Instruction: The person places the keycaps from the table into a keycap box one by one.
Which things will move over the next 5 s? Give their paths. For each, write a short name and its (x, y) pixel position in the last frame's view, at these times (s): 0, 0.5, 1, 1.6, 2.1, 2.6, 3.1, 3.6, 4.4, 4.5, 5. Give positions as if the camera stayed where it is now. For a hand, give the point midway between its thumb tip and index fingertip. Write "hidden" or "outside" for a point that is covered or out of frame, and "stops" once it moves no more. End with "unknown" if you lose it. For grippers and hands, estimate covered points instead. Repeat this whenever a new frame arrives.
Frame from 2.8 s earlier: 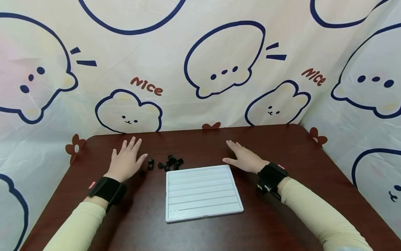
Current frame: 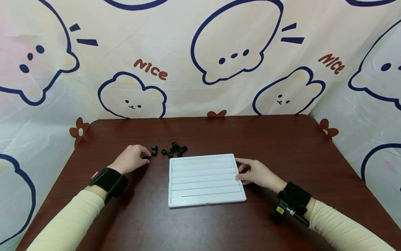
black keycap: (147, 158) (150, 158) (156, 155) (162, 153) (170, 151) (181, 151) (200, 152) (211, 154) (226, 153) (227, 155) (229, 157)
left hand: (156, 159) (158, 159) (164, 156) (170, 155) (180, 153) (190, 152) (209, 153) (220, 156) (235, 156) stops

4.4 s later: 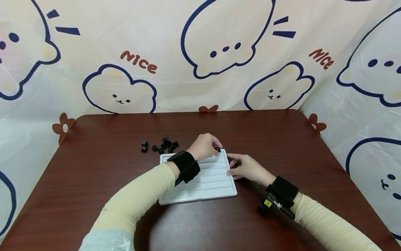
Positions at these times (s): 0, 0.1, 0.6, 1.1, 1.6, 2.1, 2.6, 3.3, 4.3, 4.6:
left hand: (227, 152) (228, 153) (229, 153) (229, 154) (227, 155) (229, 154) (230, 154) (202, 144) (151, 147) (149, 149)

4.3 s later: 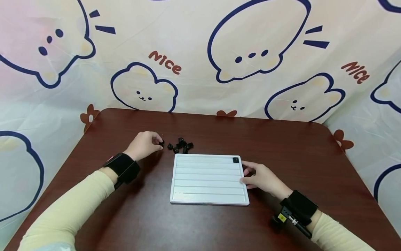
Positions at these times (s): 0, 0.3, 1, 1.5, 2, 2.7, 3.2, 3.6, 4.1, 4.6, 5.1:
black keycap: (160, 147) (160, 146) (160, 146) (160, 147) (161, 146) (165, 147) (174, 150) (182, 154) (196, 156) (207, 156) (214, 157)
left hand: (168, 145) (166, 147) (169, 148) (168, 149) (168, 148) (174, 149) (183, 153) (191, 156) (205, 159) (216, 160) (223, 160)

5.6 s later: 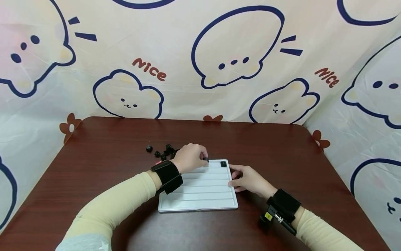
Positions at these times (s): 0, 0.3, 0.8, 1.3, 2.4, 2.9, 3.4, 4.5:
black keycap: (206, 160) (210, 159) (215, 160) (218, 161) stops
left hand: (215, 162) (218, 161) (223, 163) (225, 164) (226, 165) (225, 164) (225, 164) (210, 145)

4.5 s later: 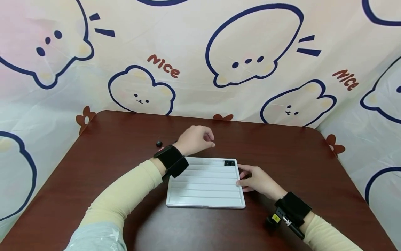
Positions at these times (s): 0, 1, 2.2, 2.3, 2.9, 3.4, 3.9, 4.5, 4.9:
black keycap: (159, 144) (159, 144) (159, 143) (159, 143) (159, 144) (161, 138) (170, 136) (176, 141) (181, 144)
left hand: (220, 143) (173, 137) unknown

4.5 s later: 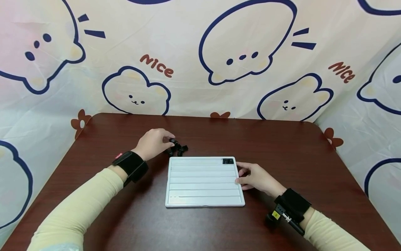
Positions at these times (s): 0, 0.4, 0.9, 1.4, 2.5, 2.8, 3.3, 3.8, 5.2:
black keycap: (172, 141) (178, 144) (183, 147) (195, 148) (210, 152) (212, 155) (215, 158) (218, 159) (221, 160)
left hand: (181, 142) (186, 145) (191, 148) (202, 149) (218, 154) (220, 156) (224, 160) (226, 161) (228, 161)

